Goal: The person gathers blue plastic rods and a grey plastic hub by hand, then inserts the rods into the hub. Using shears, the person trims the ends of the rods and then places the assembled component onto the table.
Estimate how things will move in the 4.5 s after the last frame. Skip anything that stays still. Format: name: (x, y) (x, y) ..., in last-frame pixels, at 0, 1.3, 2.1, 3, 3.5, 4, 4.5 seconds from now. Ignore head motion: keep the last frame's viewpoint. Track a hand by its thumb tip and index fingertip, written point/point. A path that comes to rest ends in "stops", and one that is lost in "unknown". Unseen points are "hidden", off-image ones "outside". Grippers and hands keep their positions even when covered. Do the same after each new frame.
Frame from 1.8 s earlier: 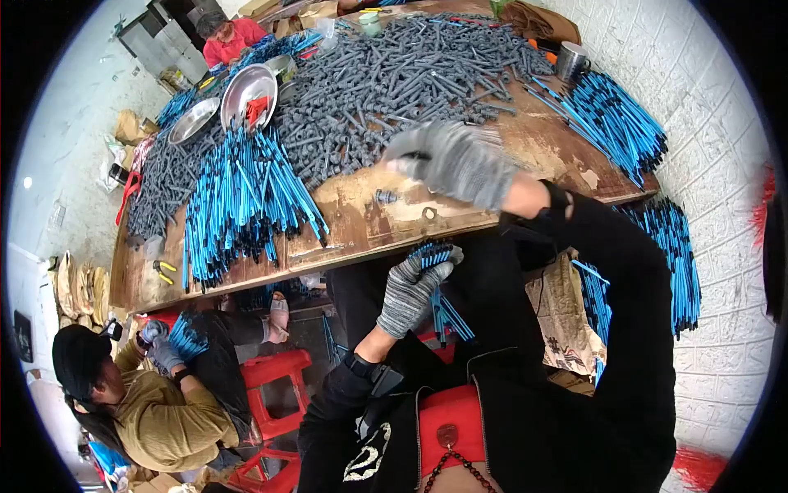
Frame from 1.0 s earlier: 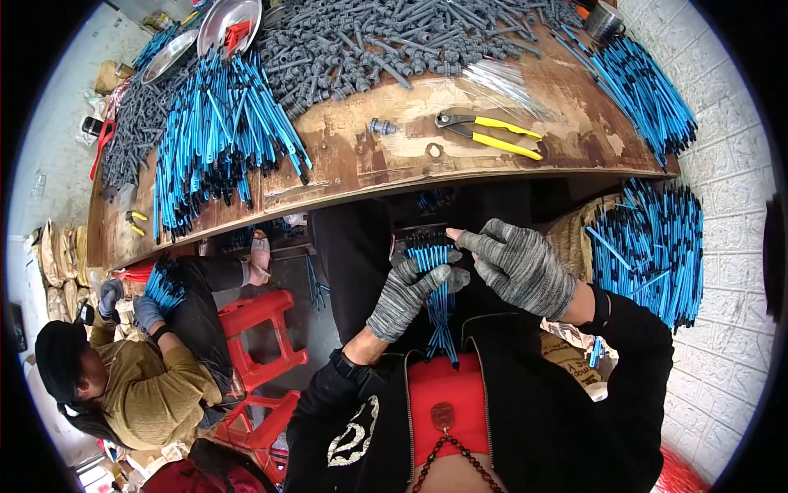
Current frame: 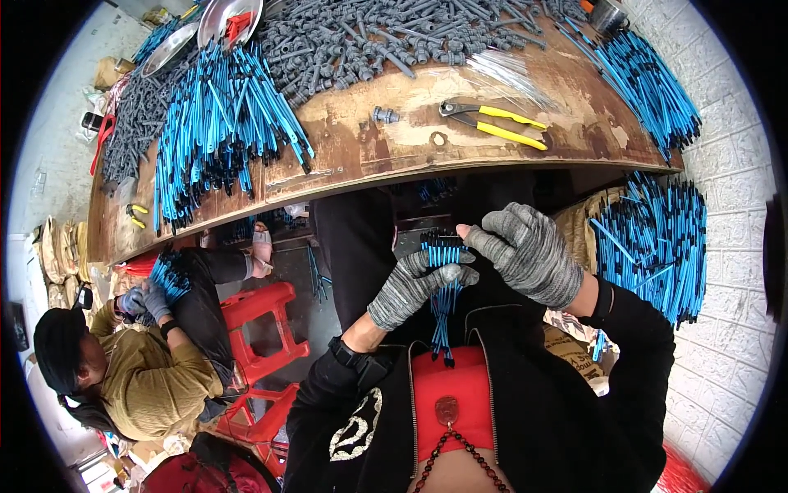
bundle of blue rods with black tips: (443, 283) (443, 287) (439, 206) (427, 228) (436, 202) (437, 193) (438, 194)
thin metal wire: (436, 233) (424, 237) (427, 173) (413, 184) (418, 163) stops
thin metal wire: hidden hidden hidden hidden (482, 111) (456, 117) (458, 119)
left hand: (456, 273)/(469, 256) (459, 275)/(472, 257) (465, 199)/(472, 180) (444, 187)/(449, 171) (456, 188)/(462, 171) (454, 180)/(459, 160) (455, 181)/(460, 156)
right hand: (487, 245)/(459, 230) (475, 251)/(459, 229) (513, 84)/(514, 74) (496, 64)/(492, 63) (516, 123)/(502, 94) (511, 164)/(490, 119) (516, 148)/(493, 110)

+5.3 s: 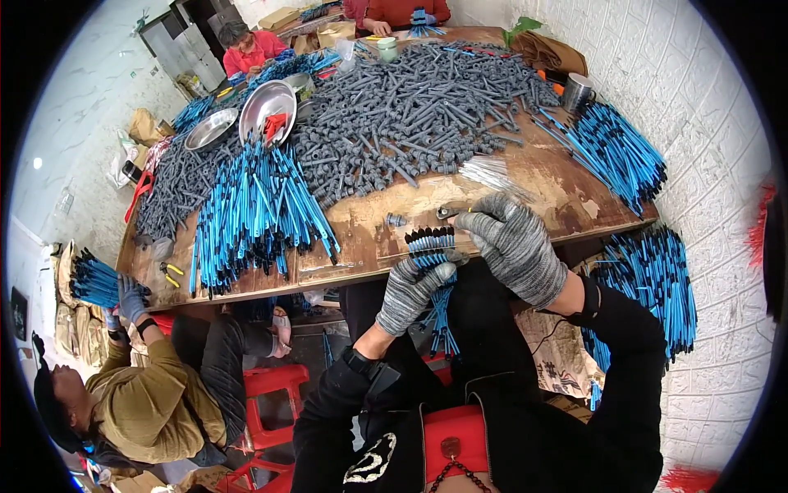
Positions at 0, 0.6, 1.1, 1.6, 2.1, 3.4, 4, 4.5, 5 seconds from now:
left hand: (448, 270)/(453, 257) (453, 271)/(458, 255) (453, 270)/(460, 255) (456, 270)/(463, 256) (459, 271)/(466, 255) (465, 272)/(471, 250) (462, 271)/(468, 252) (464, 267)/(471, 250) (463, 272)/(473, 256)
right hand: (480, 236)/(463, 217) (478, 236)/(463, 222) (477, 233)/(463, 219) (470, 236)/(458, 222) (470, 235)/(453, 216) (486, 231)/(463, 223) (482, 229)/(460, 208) (508, 235)/(489, 211) (504, 235)/(486, 215)

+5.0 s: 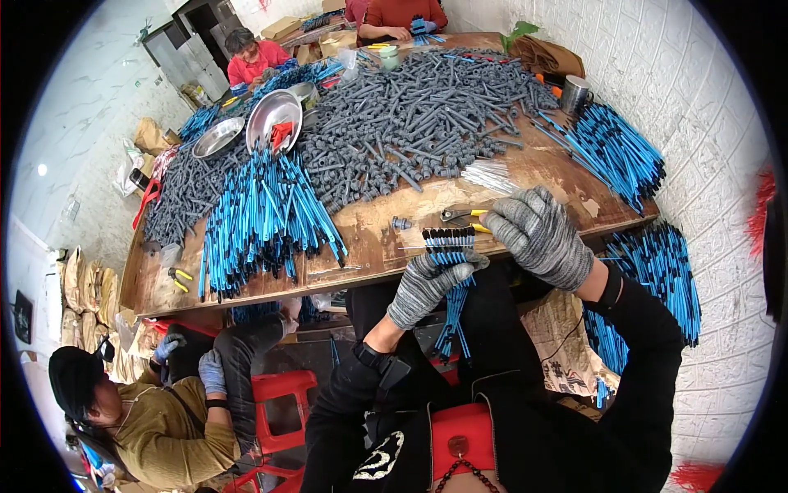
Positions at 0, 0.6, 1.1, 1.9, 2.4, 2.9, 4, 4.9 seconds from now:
bundle of blue rods with black tips: (452, 283) (456, 283) (419, 307) (413, 342) (413, 280) (411, 262) (423, 293) hidden
thin metal wire: (437, 248) hidden hidden (421, 403) (415, 256) hidden (432, 303) hidden
thin metal wire: (448, 238) (448, 237) (440, 282) (424, 355) hidden hidden (427, 286) hidden
left hand: (467, 271)/(476, 256) (469, 271)/(477, 252) (446, 314)/(451, 262) (420, 360)/(426, 345) (432, 278)/(434, 259) (398, 285)/(391, 261) (433, 288)/(437, 253) unknown
right hand: (505, 233)/(487, 215) (490, 232)/(479, 208) (453, 248)/(433, 229) (454, 299)/(399, 312) (465, 261)/(457, 245) (397, 246)/(389, 235) (482, 191)/(478, 179) (489, 162)/(490, 154)

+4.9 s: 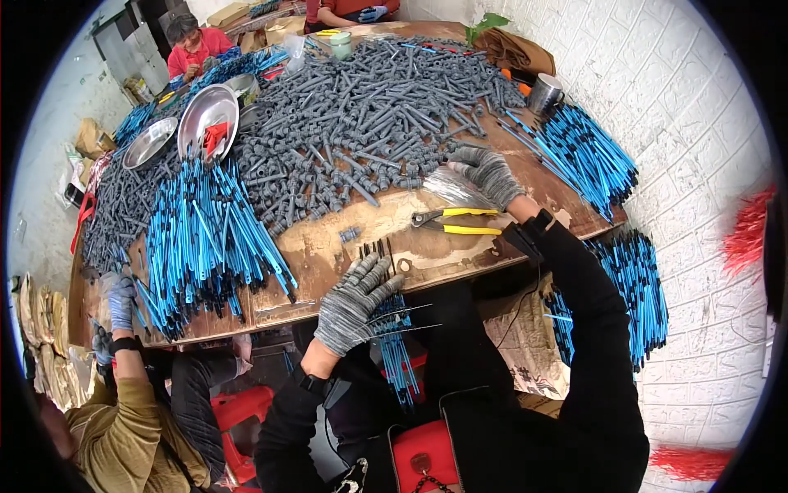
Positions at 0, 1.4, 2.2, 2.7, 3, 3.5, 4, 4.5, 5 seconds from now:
bundle of blue rods with black tips: hidden (390, 324) (388, 326) (391, 325) (390, 324) (390, 324) (390, 318) (394, 314) (408, 329)
thin metal wire: hidden (416, 338) (414, 326) (415, 324) (413, 322) (420, 316) (422, 314) hidden hidden
thin metal wire: hidden (410, 319) (408, 310) (409, 308) (408, 307) (415, 302) (417, 299) hidden hidden
thin metal wire: hidden (387, 244) (380, 245) (372, 246) (369, 248) (373, 247) (379, 241) (387, 255) (397, 272)
right hand: (452, 168)/(453, 158) (406, 248)/(389, 237) (401, 247)/(384, 239) (391, 244)/(376, 238) (389, 248)/(368, 238) (393, 247)/(376, 240) (399, 239)/(389, 230) (385, 328)/(367, 298) (392, 334)/(379, 314)

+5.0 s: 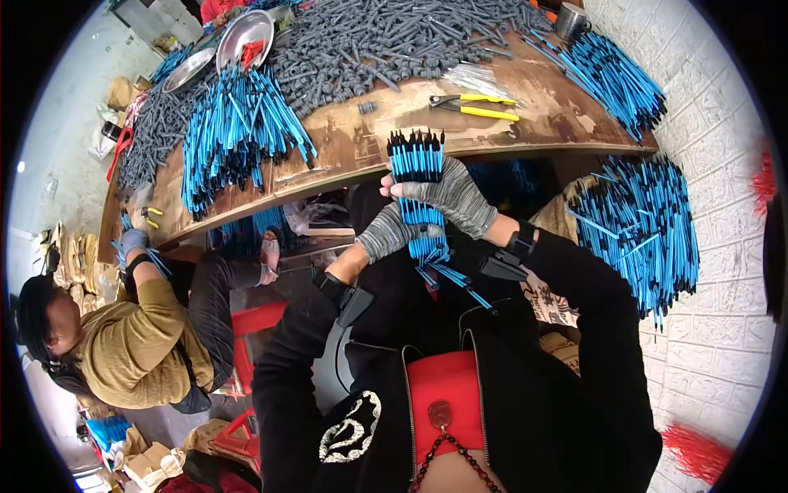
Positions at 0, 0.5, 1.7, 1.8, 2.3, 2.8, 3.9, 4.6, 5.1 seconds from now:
grey plastic hub: (367, 107) (368, 112) (367, 127) (371, 124) (374, 129) (366, 128) (372, 127) stops
thin metal wire: (414, 149) (422, 162) (404, 153) (406, 150) (404, 148) (391, 150) hidden hidden hidden
left hand: (432, 231)/(434, 209) (368, 145)/(370, 133) (364, 144)/(373, 127) (367, 142)/(375, 127) (367, 147)/(370, 129) (376, 150)/(366, 131) (373, 146)/(368, 129) (375, 150)/(371, 133) (368, 145)/(372, 129)
right hand: (397, 187)/(387, 170) (408, 202)/(399, 181) (402, 182)/(389, 169) (403, 180)/(390, 169) (400, 179)/(390, 172) (395, 187)/(388, 179) (408, 180)/(411, 161) (405, 178)/(412, 162) (406, 177)/(407, 169)

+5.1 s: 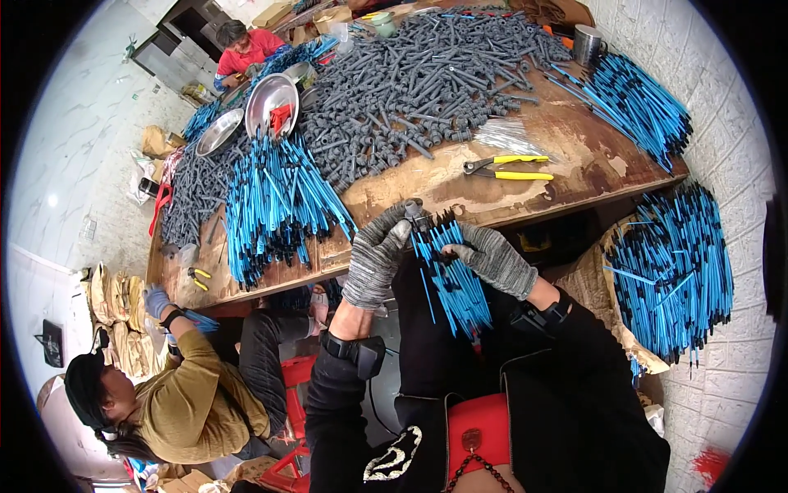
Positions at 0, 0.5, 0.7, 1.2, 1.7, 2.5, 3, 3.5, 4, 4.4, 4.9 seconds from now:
bundle of blue rods with black tips: (449, 276) (450, 286) (444, 289) (449, 298) (448, 307) (460, 318) (443, 324) (439, 340) (425, 346) (434, 344) (430, 357)
grey plastic hub: (415, 214) (413, 227) (405, 229) (419, 235) (409, 245) (429, 263) (414, 274) (398, 290) (391, 305) (392, 301) (392, 318)
thin metal wire: hidden hidden hidden hidden hidden (451, 260) (434, 267) (417, 282) (408, 295) (404, 295) hidden
left hand: (408, 224)/(411, 205) (404, 238)/(411, 218) (394, 241)/(405, 221) (404, 247)/(408, 226) (423, 256)/(415, 242) (435, 277)/(435, 261) (419, 286)/(436, 263) (420, 299)/(416, 282) (421, 324)/(425, 301) (420, 311)/(418, 303) (427, 332)/(418, 325)
right hand: (448, 251)/(448, 241) (448, 261)/(443, 245) (440, 271)/(431, 256) (448, 279)/(438, 263) (441, 284)/(442, 271) (449, 306)/(447, 299) (444, 315)/(446, 311) (429, 326)/(431, 319) (432, 329)/(429, 322) (472, 292)/(482, 282) (501, 175)/(501, 150)

